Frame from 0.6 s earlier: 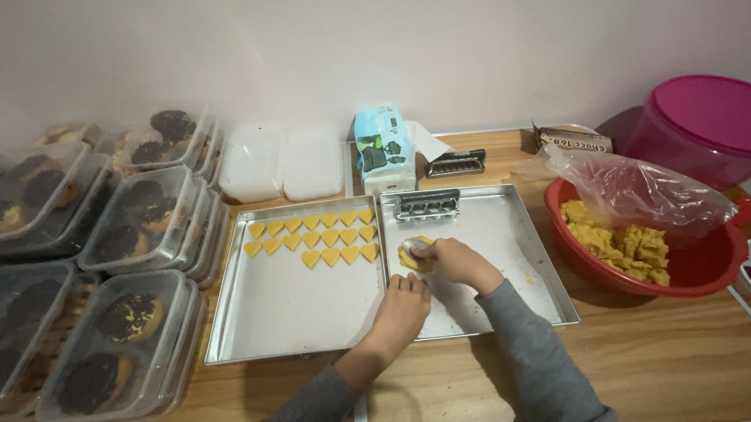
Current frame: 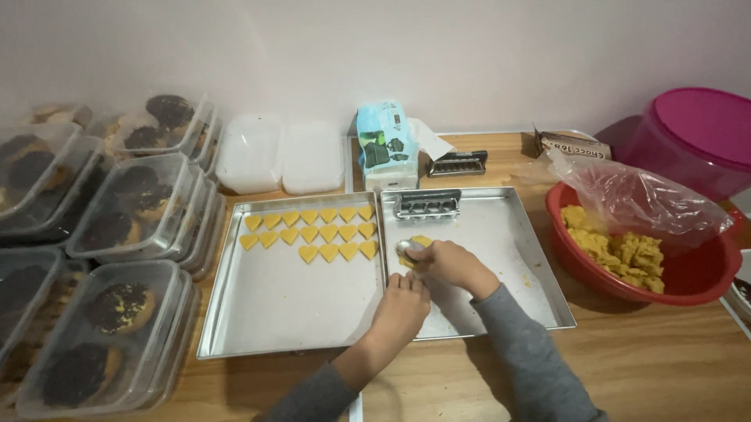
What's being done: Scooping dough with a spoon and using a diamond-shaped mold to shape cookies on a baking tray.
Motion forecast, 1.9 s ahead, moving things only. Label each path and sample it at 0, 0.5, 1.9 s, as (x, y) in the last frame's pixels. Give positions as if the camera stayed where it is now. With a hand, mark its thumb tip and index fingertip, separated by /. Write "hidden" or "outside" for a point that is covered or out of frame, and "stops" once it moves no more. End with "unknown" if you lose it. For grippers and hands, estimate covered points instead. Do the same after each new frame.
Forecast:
metal spoon: (407, 249) (426, 231) (427, 234)
right hand: (411, 269)/(408, 261) (436, 251)/(419, 243) (432, 250)/(422, 240)

